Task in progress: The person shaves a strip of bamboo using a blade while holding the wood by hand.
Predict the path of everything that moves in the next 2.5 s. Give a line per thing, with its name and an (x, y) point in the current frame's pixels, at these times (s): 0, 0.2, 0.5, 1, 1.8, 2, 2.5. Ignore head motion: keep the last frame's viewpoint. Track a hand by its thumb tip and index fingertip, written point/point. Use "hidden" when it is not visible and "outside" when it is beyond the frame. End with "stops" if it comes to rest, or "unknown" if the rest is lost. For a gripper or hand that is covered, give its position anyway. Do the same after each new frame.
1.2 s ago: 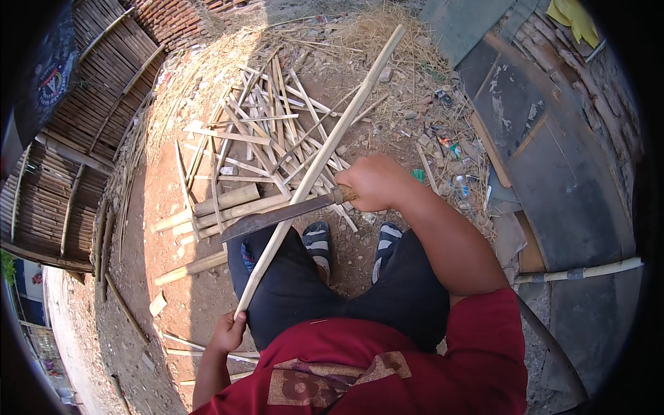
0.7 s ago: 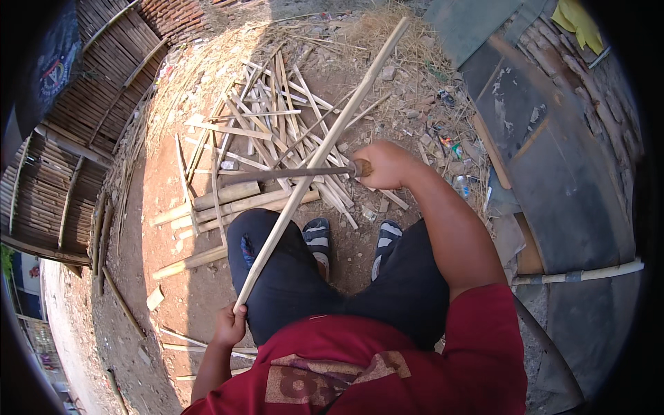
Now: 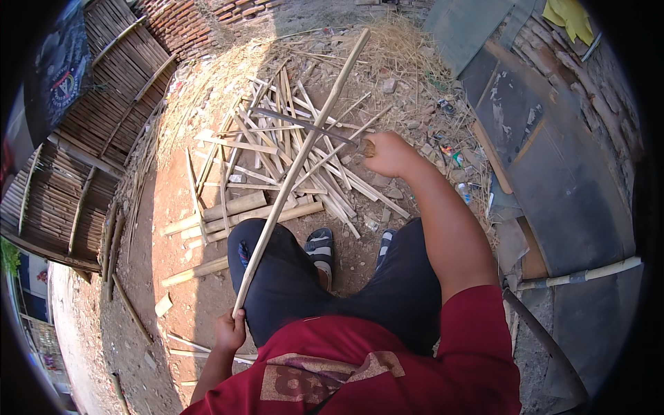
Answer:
long bamboo strip: (298, 165) (311, 161) (317, 168) (306, 159) (281, 164) (316, 176) (311, 172)
machete with wooden handle: (314, 129) (304, 153) (348, 110) (313, 146) (377, 78) (327, 128) (297, 196)
left hand: (242, 308)/(241, 315) (243, 309)/(240, 318) (236, 308)/(234, 315) (235, 308)/(236, 323) (220, 310)/(221, 318) (236, 309)/(234, 314) (244, 311)/(241, 315)
right hand: (367, 165)/(365, 151) (369, 166)/(365, 154) (392, 151)/(392, 141) (382, 156)/(381, 142) (399, 132)/(407, 125) (378, 154)/(380, 140) (359, 179)/(356, 161)

